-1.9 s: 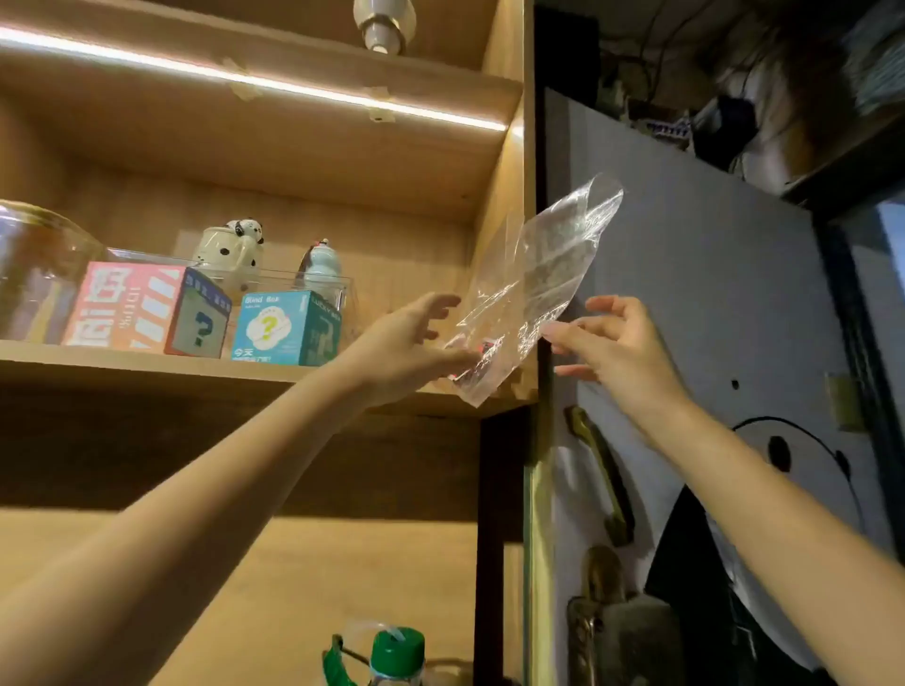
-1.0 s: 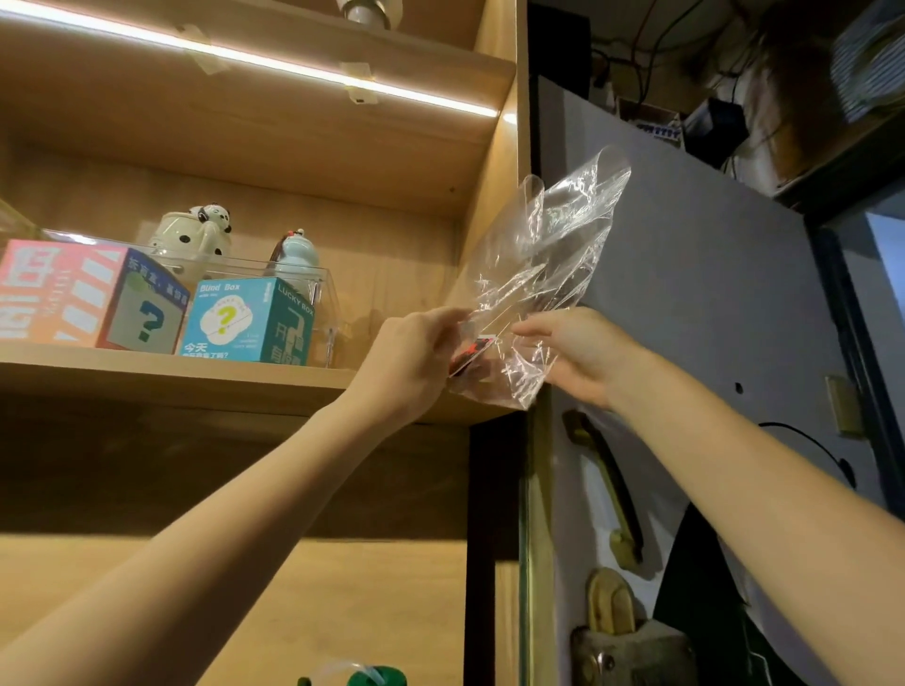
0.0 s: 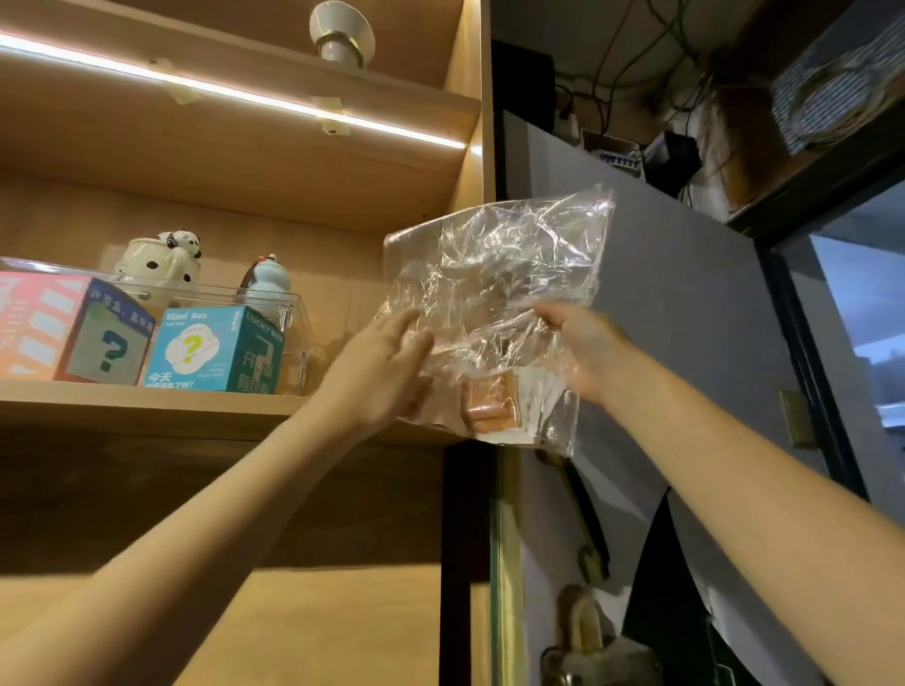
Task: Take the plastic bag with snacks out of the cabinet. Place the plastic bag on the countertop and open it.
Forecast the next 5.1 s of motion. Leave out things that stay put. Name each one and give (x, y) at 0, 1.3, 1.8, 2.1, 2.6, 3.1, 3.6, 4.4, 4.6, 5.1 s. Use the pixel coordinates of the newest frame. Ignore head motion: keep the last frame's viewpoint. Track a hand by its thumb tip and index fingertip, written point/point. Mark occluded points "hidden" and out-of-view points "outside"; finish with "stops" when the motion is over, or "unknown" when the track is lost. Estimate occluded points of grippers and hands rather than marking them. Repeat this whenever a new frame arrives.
clear plastic cookie bag: (495, 318) (510, 371) outside outside hidden hidden hidden hidden hidden hidden
clear bag of red snack packets: (484, 322) (463, 398) outside outside hidden hidden hidden hidden hidden hidden
bunch of orange and white cookie packets: (502, 403) (531, 452) outside hidden hidden hidden hidden hidden hidden hidden
left hand: (440, 327)/(431, 297) (428, 372)/(440, 376) outside outside unknown
right hand: (521, 306)/(514, 311) (583, 304)/(564, 303) (603, 658)/(532, 666) outside unknown

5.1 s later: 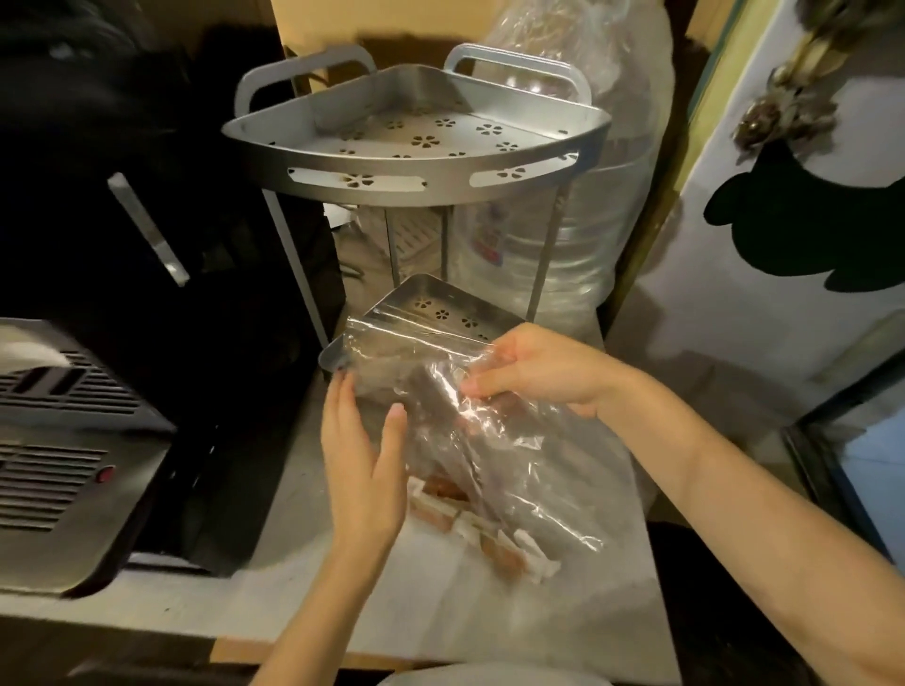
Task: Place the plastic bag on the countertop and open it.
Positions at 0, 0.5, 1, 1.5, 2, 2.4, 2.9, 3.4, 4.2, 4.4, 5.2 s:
clear plastic cookie bag: (467, 453) (398, 490) (457, 528) (457, 516) (457, 516) (457, 516) (457, 520) (461, 523) stops
clear bag of red snack packets: (460, 450) (399, 498) (462, 517) (464, 513) (464, 513) (464, 513) (464, 513) (464, 513) (464, 513) (458, 516) (490, 503)
bunch of orange and white cookie packets: (478, 528) (411, 507) (359, 491) stops
left hand: (403, 401)/(343, 361) (346, 442)/(331, 395) (473, 502)/(445, 449) (479, 469)/(455, 419) (470, 437)/(450, 394) (482, 444)/(450, 398) (476, 445)/(469, 404) (480, 451)/(482, 424) (495, 558)/(486, 505) (494, 559)/(488, 500) (504, 577)/(493, 504)
right hand: (456, 389)/(471, 400) (427, 418)/(436, 417) (540, 493)/(547, 477) (508, 452)/(523, 391) (473, 405)/(482, 366) (482, 408)/(485, 408) (519, 408)/(516, 409) (556, 410)/(554, 408) (476, 503)/(491, 525) (507, 514)/(505, 529) (647, 513)/(651, 505)

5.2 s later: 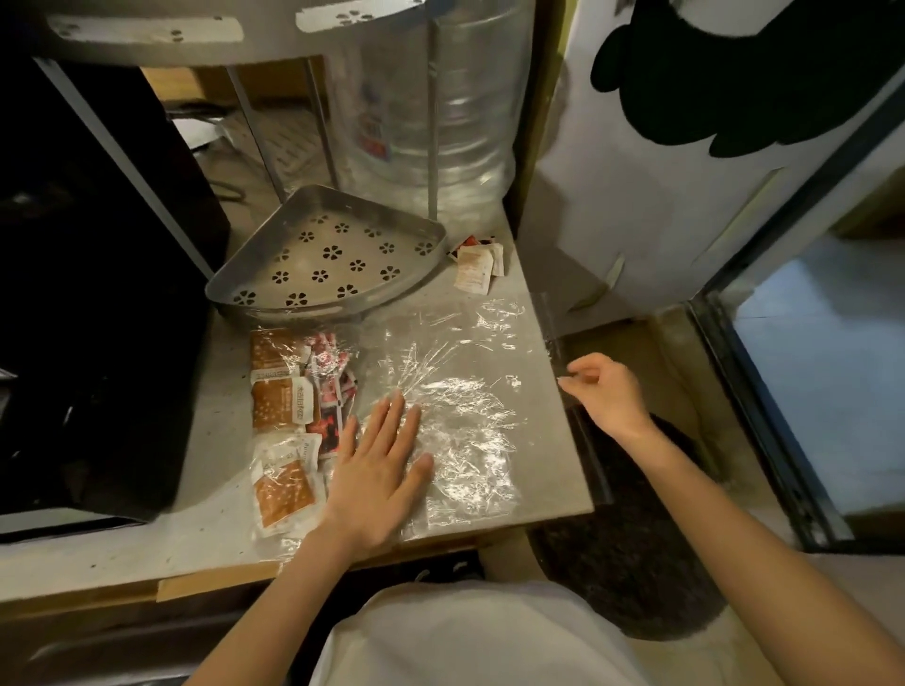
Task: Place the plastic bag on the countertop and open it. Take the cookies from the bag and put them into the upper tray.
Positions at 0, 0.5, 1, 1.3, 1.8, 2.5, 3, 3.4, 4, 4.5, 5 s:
clear plastic cookie bag: (396, 421) (396, 421) (378, 435) (385, 421) (393, 425) (407, 423) (408, 417) (409, 407) (395, 157) hidden hidden
clear bag of red snack packets: (417, 403) (388, 424) (388, 424) (388, 424) (378, 434) (379, 434) (384, 441) (384, 441) (384, 441) hidden hidden
bunch of orange and white cookie packets: (283, 427) (283, 427) (281, 427) (282, 413) (378, 362) (401, 368) (403, 336) (412, 318) (400, 12) hidden hidden
left hand: (428, 457)/(415, 399) (335, 420)/(333, 388) (303, 480)/(249, 471) (300, 473)/(256, 458) (336, 405)/(332, 360) (347, 376)/(286, 354) (339, 346)/(328, 336) (363, 325)/(362, 325) (336, 9)/(337, 18) unknown
right hand: (559, 381)/(563, 374) (378, 343)/(368, 308) (292, 415)/(271, 339) (298, 401)/(275, 330) (409, 340)/(404, 326) (423, 358)/(422, 341) (435, 326)/(434, 319) (446, 305)/(444, 299) (443, 17)/outside unknown

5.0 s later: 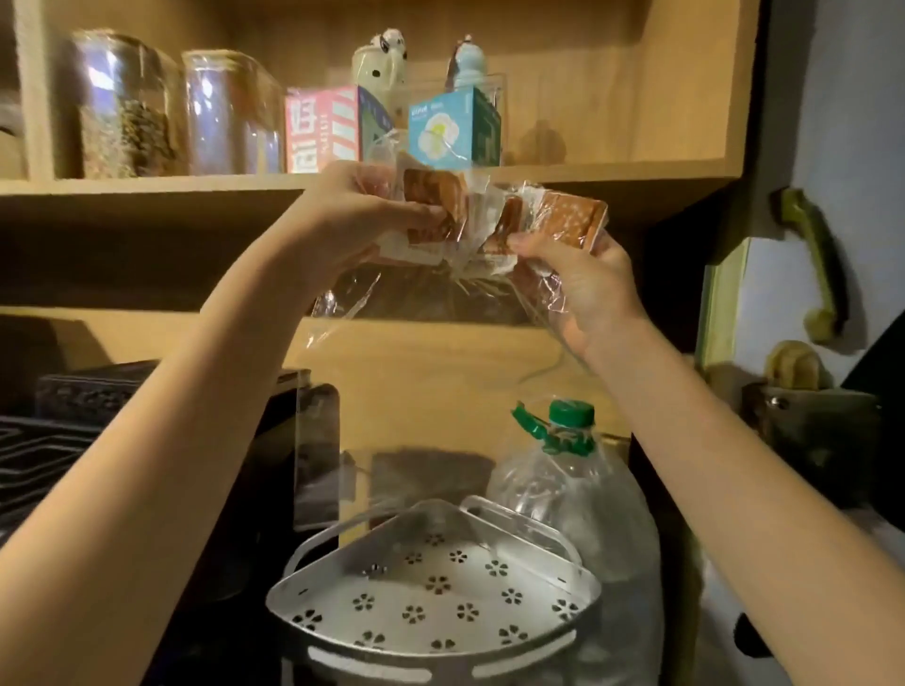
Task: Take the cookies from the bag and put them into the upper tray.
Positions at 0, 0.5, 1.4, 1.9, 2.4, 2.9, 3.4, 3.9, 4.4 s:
clear plastic cookie bag: (452, 332) (447, 462) (449, 514) (450, 484) (449, 479) (448, 510) (443, 520) (461, 461) (463, 426)
bunch of orange and white cookie packets: (492, 222) (466, 401) (460, 507) (464, 506) (458, 527) (460, 552) (454, 565) (450, 520) (441, 503)
left hand: (444, 216)/(445, 199) (426, 390)/(428, 382) (394, 445)/(404, 434) (384, 431)/(391, 415) (391, 410)/(392, 401) (385, 450)/(379, 433) (380, 516)/(388, 500) (380, 440)/(387, 430) (379, 387)/(387, 379)
right hand: (500, 248)/(530, 224) (478, 405)/(508, 390) (532, 454)/(533, 442) (537, 432)/(545, 417) (541, 412)/(545, 400) (549, 482)/(544, 473) (545, 506)/(538, 480) (543, 462)/(531, 451) (549, 416)/(534, 410)

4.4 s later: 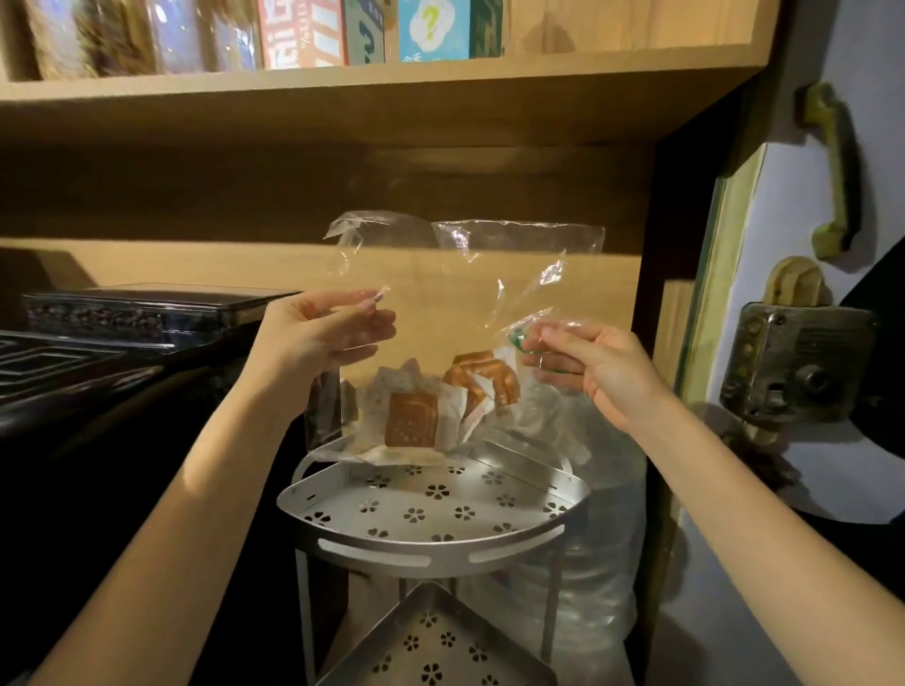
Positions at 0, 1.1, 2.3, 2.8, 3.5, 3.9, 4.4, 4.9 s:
clear plastic cookie bag: (460, 339) (438, 399) (441, 313) (459, 279) (471, 260) (496, 304) (494, 380) (488, 429)
bunch of orange and white cookie packets: (438, 406) (437, 457) (420, 485) stops
left hand: (374, 298)/(382, 292) (374, 433)/(380, 427) (349, 316)/(355, 318) (347, 259)/(350, 261) (367, 213)/(373, 231) (395, 305)/(406, 292) (386, 346)/(340, 277) (394, 360)/(388, 350)
right hand: (546, 330)/(531, 325) (516, 453)/(503, 423) (536, 329)/(519, 324) (557, 294)/(547, 285) (589, 237)/(572, 246) (602, 287)/(576, 294) (617, 347)/(613, 312) (593, 421)/(585, 389)

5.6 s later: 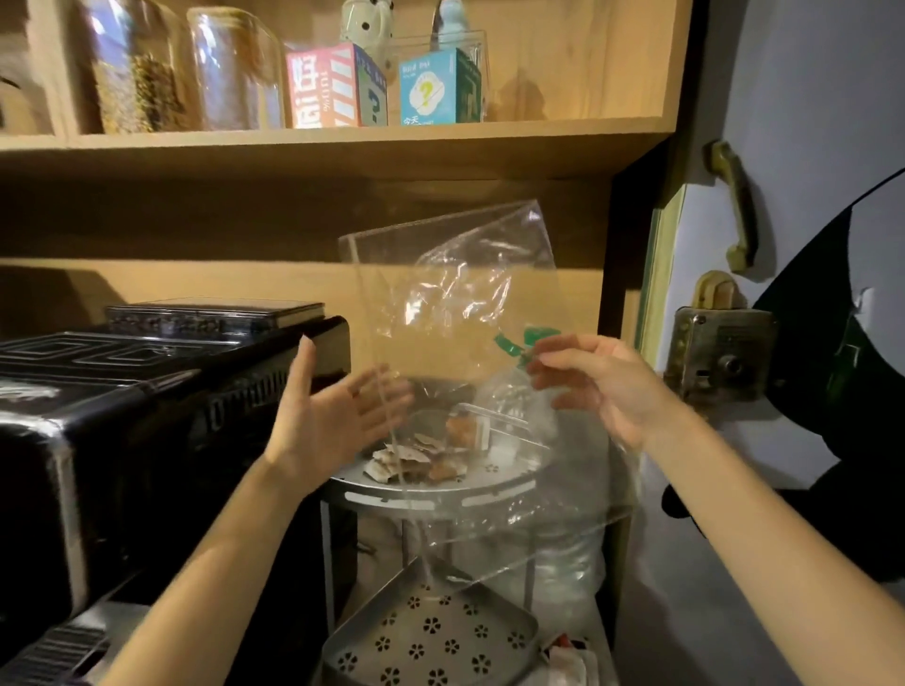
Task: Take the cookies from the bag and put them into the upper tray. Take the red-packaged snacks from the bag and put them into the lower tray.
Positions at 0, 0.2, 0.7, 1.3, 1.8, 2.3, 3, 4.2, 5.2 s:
clear plastic cookie bag: (474, 389) (474, 458) (414, 663) outside outside outside outside stops
left hand: (314, 337)/(393, 365) (346, 397)/(413, 417) (355, 679)/(340, 626) outside outside outside outside outside outside
right hand: (540, 357)/(531, 347) (528, 435)/(519, 424) outside/(468, 678) outside outside outside outside outside outside

